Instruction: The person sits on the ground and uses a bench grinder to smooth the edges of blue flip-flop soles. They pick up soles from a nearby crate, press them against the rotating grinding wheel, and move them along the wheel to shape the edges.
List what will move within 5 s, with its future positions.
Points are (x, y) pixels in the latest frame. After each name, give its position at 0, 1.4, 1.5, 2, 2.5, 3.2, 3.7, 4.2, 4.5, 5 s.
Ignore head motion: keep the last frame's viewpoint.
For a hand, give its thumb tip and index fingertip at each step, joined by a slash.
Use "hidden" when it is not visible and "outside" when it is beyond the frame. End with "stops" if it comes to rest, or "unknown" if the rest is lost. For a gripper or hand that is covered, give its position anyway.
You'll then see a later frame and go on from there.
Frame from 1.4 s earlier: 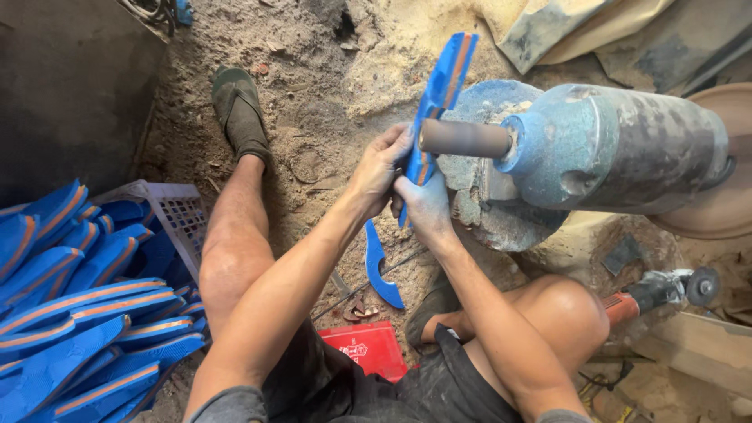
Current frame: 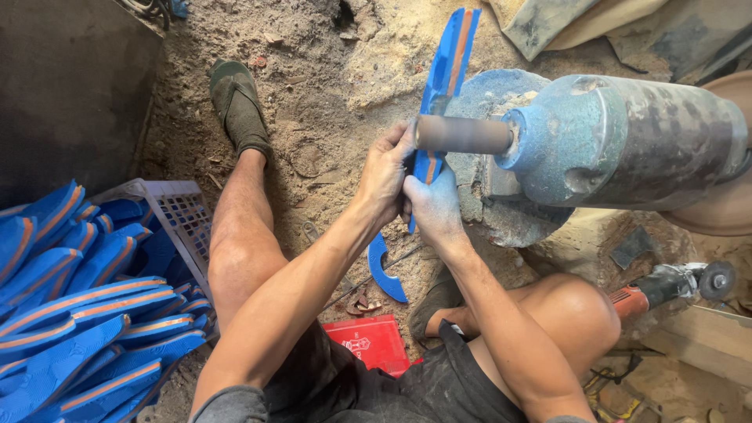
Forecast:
blue foam sole piece with orange stripe: (437, 115) (431, 124) (431, 131) (439, 115) (438, 136) (440, 106) (440, 100) (429, 146) (428, 117) (427, 97)
left hand: (415, 125)/(427, 128) (413, 137)/(424, 137) (412, 142)/(422, 145) (419, 116)/(432, 112) (419, 139)/(433, 136) (414, 114)/(425, 100) (415, 101)/(427, 88) (409, 146)/(417, 134) (418, 133)/(431, 120) (419, 108)/(432, 96)
right hand: (406, 179)/(407, 178) (407, 186)/(409, 186) (407, 194)/(408, 191) (410, 181)/(414, 181) (409, 199)/(413, 198) (405, 173)/(405, 176) (401, 161)/(404, 146) (401, 196)/(406, 198) (419, 189)/(437, 176) (420, 171)/(430, 162)

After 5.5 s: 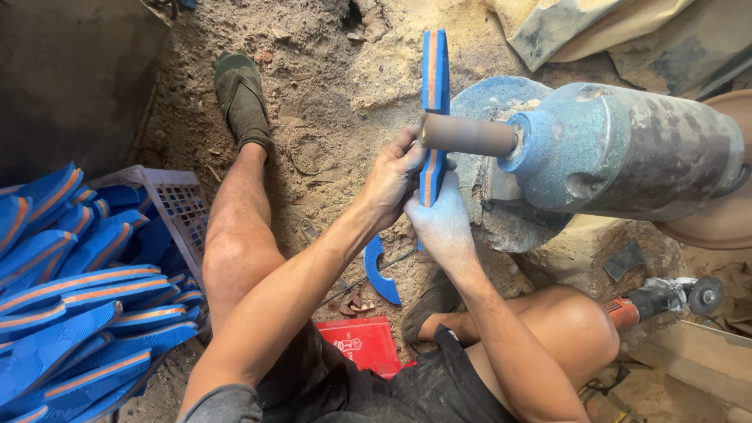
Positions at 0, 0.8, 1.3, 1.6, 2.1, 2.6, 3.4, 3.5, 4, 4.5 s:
blue foam sole piece with orange stripe: (434, 132) (387, 133) (450, 102) (459, 87) (452, 95) (421, 101) (431, 93) (433, 96) (401, 128) (431, 168)
left hand: (425, 139)/(437, 132) (371, 142)/(380, 154) (416, 119)/(433, 116) (425, 96)/(440, 98) (416, 107)/(427, 112) (414, 128)/(429, 118) (423, 112)/(441, 111) (424, 124)/(441, 120) (395, 125)/(393, 127) (420, 130)/(433, 126)
right hand: (408, 199)/(423, 188) (390, 202)/(394, 206) (406, 185)/(407, 193) (402, 164)/(404, 176) (401, 177)/(404, 183) (412, 184)/(429, 156) (423, 177)/(440, 167) (422, 179)/(437, 166) (401, 211)/(426, 162) (406, 213)/(412, 212)

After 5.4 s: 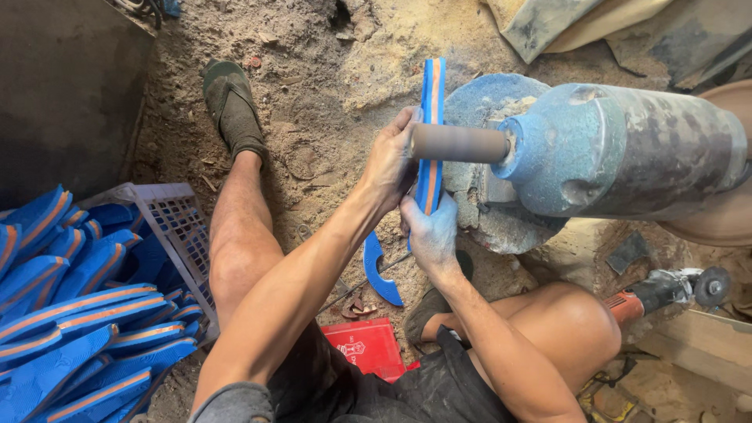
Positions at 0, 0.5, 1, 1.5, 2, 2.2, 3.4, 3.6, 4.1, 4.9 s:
blue foam sole piece with orange stripe: (431, 147) (431, 182) (427, 206) (426, 212) (427, 212) (426, 205) (434, 141) (436, 125) (435, 111) (427, 181)
left hand: (420, 113)/(431, 115) (421, 153)/(441, 152) (420, 178)/(439, 170) (421, 193)/(437, 188) (422, 188)/(443, 176) (422, 179)/(438, 166) (423, 93)/(439, 89) (423, 76)/(441, 78) (424, 56)/(441, 61) (418, 144)/(435, 142)
right hand: (406, 200)/(407, 208) (404, 235)/(406, 234) (401, 250)/(405, 252) (399, 260)/(402, 260) (393, 256)/(395, 247) (394, 252)/(395, 247) (408, 216)/(411, 208) (413, 199)/(417, 191) (412, 187)/(415, 178) (400, 246)/(405, 251)

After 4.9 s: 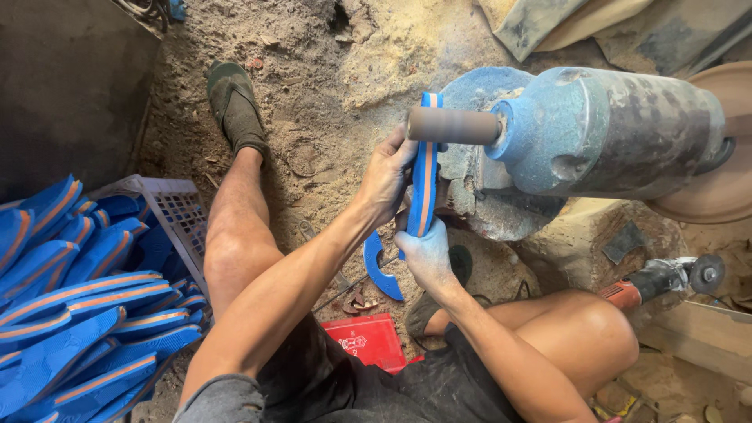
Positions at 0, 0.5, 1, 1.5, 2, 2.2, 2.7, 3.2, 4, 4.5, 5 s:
blue foam sole piece with orange stripe: (424, 170) (419, 194) (406, 196) (414, 154) (415, 125) (417, 136) (413, 181) (409, 197) (416, 126) (424, 113) (422, 171)
left hand: (414, 133)/(431, 132) (413, 156)/(429, 152) (388, 155)/(394, 147) (391, 104)/(404, 102) (389, 72)/(400, 74) (396, 85)/(405, 85) (402, 137)/(414, 133) (403, 168)/(413, 158) (399, 99)/(420, 92) (407, 89)/(422, 79) (407, 149)/(419, 139)
right hand: (399, 235)/(403, 240) (393, 250)/(395, 253) (396, 246)/(388, 238) (395, 193)/(392, 192) (401, 163)/(397, 163) (398, 180)/(394, 183) (391, 231)/(386, 231) (374, 246)/(370, 246) (397, 184)/(410, 167) (403, 176)/(418, 156) (406, 229)/(422, 215)

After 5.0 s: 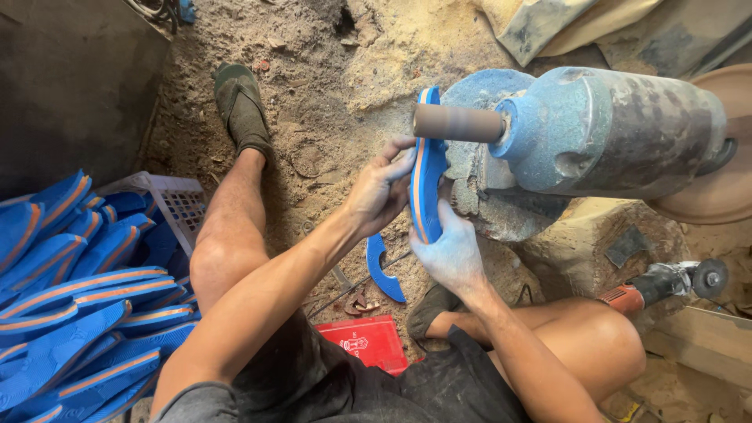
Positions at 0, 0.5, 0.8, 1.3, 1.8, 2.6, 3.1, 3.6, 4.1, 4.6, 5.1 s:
blue foam sole piece with orange stripe: (427, 170) (422, 202) (419, 207) (425, 214) (410, 183) (425, 181) (425, 183) (424, 182) (427, 178) (429, 147) (428, 148)
left hand: (412, 148)/(423, 139) (406, 188)/(412, 172) (404, 210)/(415, 191) (407, 232)/(421, 204) (390, 182)/(392, 155) (418, 150)/(435, 144) (419, 154)/(436, 143) (419, 154)/(436, 144) (420, 125)/(434, 123) (416, 76)/(434, 80) (419, 90)/(432, 90)
right hand: (410, 228)/(426, 214) (409, 256)/(421, 242) (408, 256)/(421, 246) (457, 219)/(462, 206) (400, 235)/(404, 217) (395, 214)/(397, 204) (392, 215)/(394, 211) (392, 215)/(395, 208) (402, 223)/(402, 227) (409, 184)/(411, 183) (407, 194)/(409, 194)

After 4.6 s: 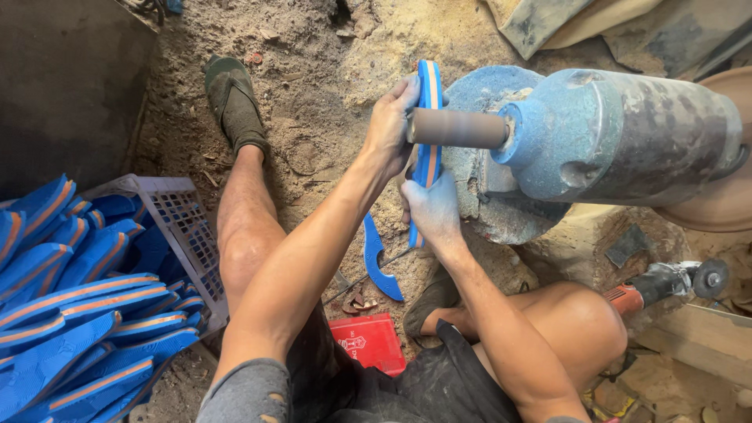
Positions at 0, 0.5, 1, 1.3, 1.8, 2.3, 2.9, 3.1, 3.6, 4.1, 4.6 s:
blue foam sole piece with orange stripe: (428, 147) (427, 148) (426, 184) (425, 189) (426, 188) (424, 188) (426, 141) (429, 125) (423, 171) (405, 201) (432, 146)
left hand: (415, 73)/(433, 77) (418, 87)/(431, 87) (417, 135)/(435, 142) (417, 147)/(435, 147) (419, 159)/(435, 149) (417, 155)/(433, 145) (408, 66)/(428, 69) (413, 49)/(433, 54) (415, 128)/(428, 127) (401, 156)/(416, 146) (414, 81)/(432, 79)
right hand: (408, 186)/(410, 185) (405, 195)/(407, 196) (402, 230)/(404, 237) (400, 235)/(401, 244) (387, 225)/(392, 221) (392, 226)/(395, 220) (407, 182)/(412, 165) (409, 165)/(409, 166) (403, 225)/(406, 215) (388, 260)/(408, 223) (409, 174)/(424, 150)

